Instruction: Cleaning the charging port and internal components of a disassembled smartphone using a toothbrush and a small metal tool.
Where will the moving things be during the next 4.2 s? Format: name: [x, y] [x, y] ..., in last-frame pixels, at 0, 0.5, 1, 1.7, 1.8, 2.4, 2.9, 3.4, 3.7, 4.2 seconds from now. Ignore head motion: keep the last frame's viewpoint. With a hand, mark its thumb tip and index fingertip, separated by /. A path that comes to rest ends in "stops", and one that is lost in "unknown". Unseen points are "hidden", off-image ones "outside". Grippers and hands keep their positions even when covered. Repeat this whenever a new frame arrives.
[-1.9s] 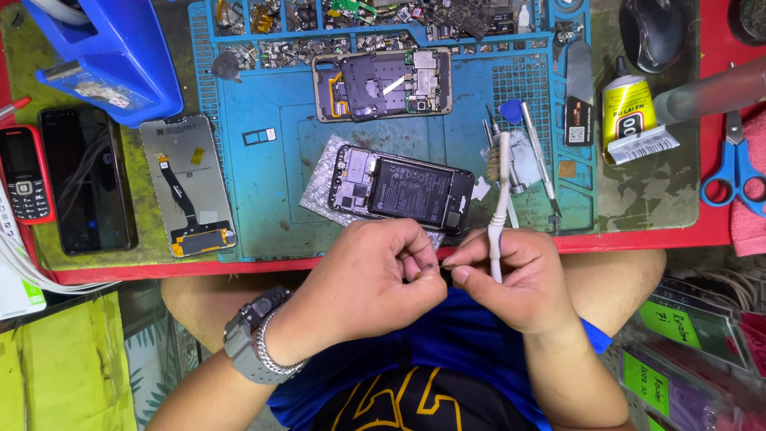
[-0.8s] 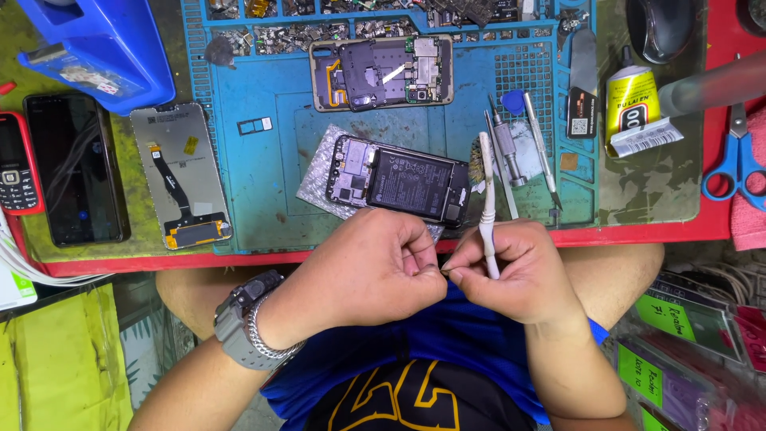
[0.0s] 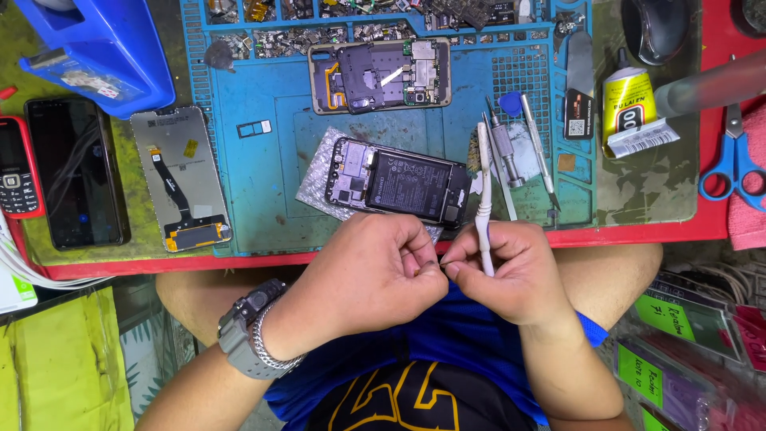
white and purple toothbrush: [483, 200] [487, 200] [481, 203] [461, 202] [471, 202] [488, 205] [499, 203] [490, 160] [480, 161] [479, 163]
tiny gold flex cable: [440, 263] [443, 265] [441, 264] [348, 214] [336, 207] [272, 173] [277, 174] [264, 173] stops
left hand: [433, 272]/[424, 278] [432, 273]/[423, 278] [432, 272]/[422, 273] [275, 212]/[279, 201] [236, 175]/[236, 168] [247, 185]/[254, 177] [258, 216]/[250, 178] [269, 216]/[258, 187] [282, 222]/[278, 200] [359, 224]/[353, 205]
right hand: [445, 270]/[450, 265] [447, 272]/[451, 265] [446, 270]/[450, 262] [431, 251]/[427, 239] [438, 249]/[434, 240] [452, 252]/[447, 238] [466, 243]/[460, 229] [498, 191]/[503, 171] [494, 195]/[501, 175] [512, 202]/[517, 187]

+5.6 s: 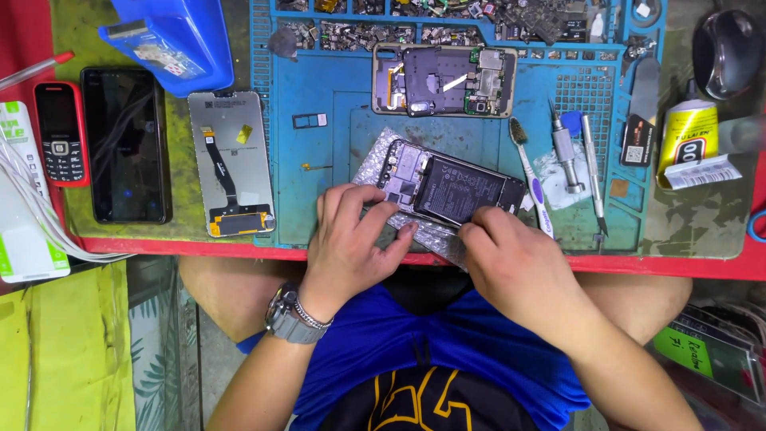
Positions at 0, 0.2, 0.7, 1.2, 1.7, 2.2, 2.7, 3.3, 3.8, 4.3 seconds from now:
metal tweezers: [461, 231] [456, 229] [458, 228] [456, 226] [457, 228] [456, 224] [466, 224] [479, 238] [514, 242] [577, 157]
left hand: [411, 224]/[393, 208] [410, 224]/[394, 206] [412, 225]/[396, 205] [408, 223]/[396, 203] [405, 221]/[396, 204] [405, 219]/[396, 205] [405, 220]/[402, 208] [414, 220]/[406, 212] [411, 221]/[407, 219] [407, 223]/[400, 207]
right hand: [471, 245]/[472, 234] [466, 246]/[465, 236] [470, 255]/[459, 239] [470, 259]/[458, 242] [470, 262]/[463, 249] [458, 244]/[473, 242] [468, 239]/[476, 239] [490, 251]/[491, 249] [512, 246]/[510, 243] [576, 185]/[593, 174]

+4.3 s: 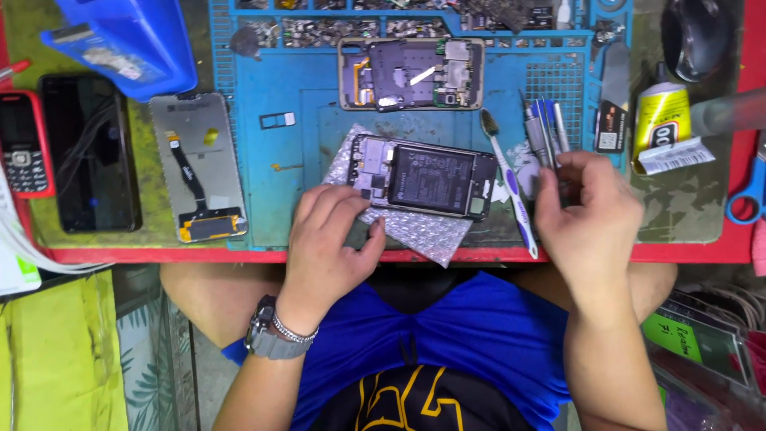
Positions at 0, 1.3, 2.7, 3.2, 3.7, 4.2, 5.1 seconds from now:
white and purple toothbrush: [509, 181] [509, 181] [509, 181] [509, 181] [509, 181] [517, 174] [464, 266]
metal tweezers: [548, 146] [531, 163] stops
silver craft knife: [566, 146] [386, 187] [331, 207] [534, 225] [619, 167] [571, 175] [571, 175]
left hand: [378, 220]/[369, 204] [363, 227]/[345, 222] [362, 226]/[352, 219] [372, 228]/[371, 222] [358, 236]/[359, 227] [372, 241]/[373, 233] [383, 263]/[384, 251]
right hand: [547, 174]/[563, 162] [377, 210]/[386, 188] [362, 204]/[372, 198] [486, 224]/[488, 217] [570, 181]/[583, 184] [517, 193]/[529, 183] [453, 283]/[447, 268]

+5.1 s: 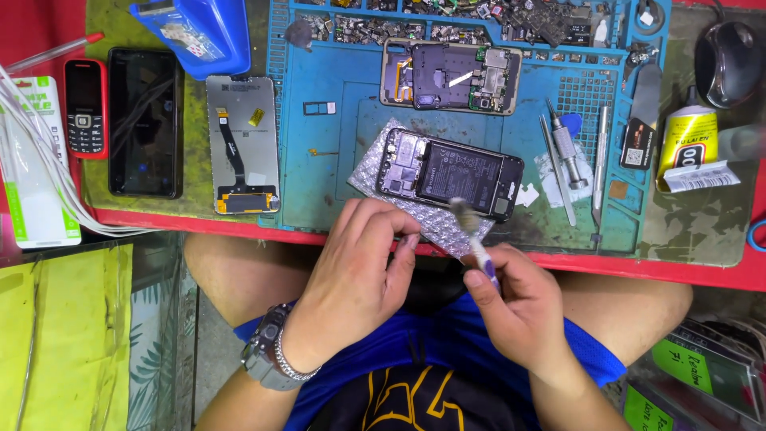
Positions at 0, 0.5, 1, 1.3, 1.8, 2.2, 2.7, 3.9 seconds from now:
white and purple toothbrush: [483, 260] [497, 250] [475, 261] [497, 255] [487, 262] [493, 263] [477, 269] [518, 247]
small thin dark phone component: [407, 239] [438, 257] [429, 259] [422, 246] [415, 242] [421, 244] hidden [363, 234]
left hand: [411, 242]/[413, 231] [431, 265]/[435, 255] [420, 261]/[420, 259] [413, 253]/[413, 250] [411, 250]/[413, 245] [410, 250]/[410, 246] [413, 253]/[417, 249] [338, 224]/[346, 228]
right hand: [473, 273]/[467, 259] [453, 264]/[454, 263] [469, 269]/[455, 240] [489, 268]/[496, 237] [484, 271]/[487, 241] [484, 273]/[486, 245] [484, 273]/[480, 244] [515, 257]/[514, 234]

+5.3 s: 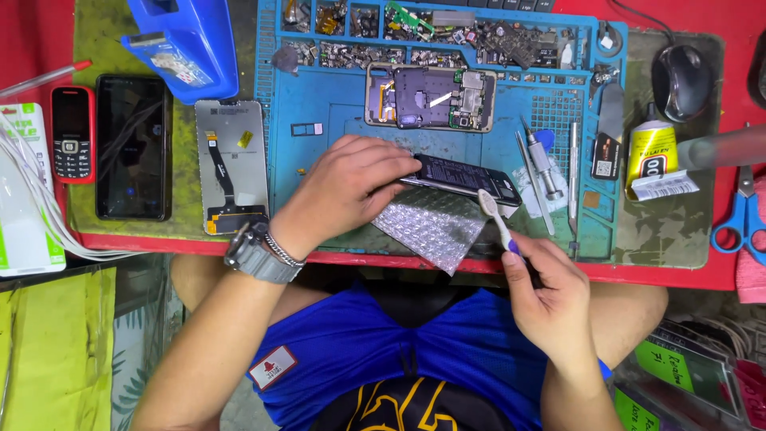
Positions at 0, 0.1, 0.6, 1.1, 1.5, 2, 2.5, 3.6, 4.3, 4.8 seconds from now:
white and purple toothbrush: [510, 243] [506, 241] [517, 252] [478, 232] [488, 231] [520, 250] [476, 236] [483, 233] [561, 240] [495, 264]
phone chassis with black battery: [449, 177] [451, 173] [452, 211] [436, 208] [436, 204] [444, 207] [441, 208] [442, 204] [440, 210] [437, 216]
left hand: [403, 189]/[419, 168] [407, 185]/[421, 167] [410, 223]/[423, 208] [404, 221]/[420, 207] [407, 223]/[420, 209] [407, 226]/[420, 212] [407, 222]/[422, 210] [413, 222]/[424, 207] [410, 233]/[425, 217] [402, 251]/[419, 213]
right hand: [510, 254]/[506, 233] [508, 252]/[502, 233] [521, 261]/[526, 245] [505, 244]/[486, 229] [503, 244]/[490, 238] [531, 262]/[528, 252] [503, 248]/[486, 244] [516, 249]/[496, 239] [573, 256]/[566, 242] [507, 272]/[500, 256]

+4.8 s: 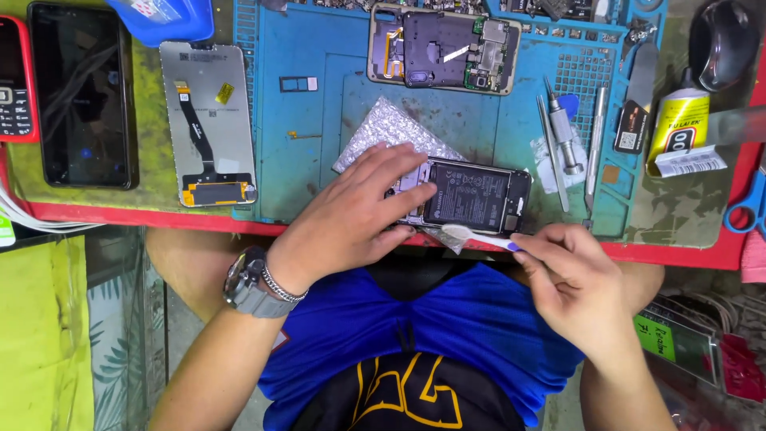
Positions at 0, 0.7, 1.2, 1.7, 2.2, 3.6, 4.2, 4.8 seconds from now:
white and purple toothbrush: [510, 245] [486, 240] [489, 237] [529, 248] [489, 240] [489, 234] [474, 232] [497, 232]
left hand: [409, 230]/[432, 188] [405, 232]/[429, 162] [406, 234]/[430, 161] [404, 234]/[431, 165] [404, 231]/[430, 160] [403, 233]/[431, 159] [404, 230]/[432, 159] [409, 232]/[436, 162]
right hand: [524, 255]/[517, 237] [508, 260]/[486, 237] [508, 260]/[488, 235] [552, 271]/[536, 248] [507, 256]/[492, 239] [509, 244]/[497, 230] [501, 247]/[486, 228] [520, 245]/[508, 234]

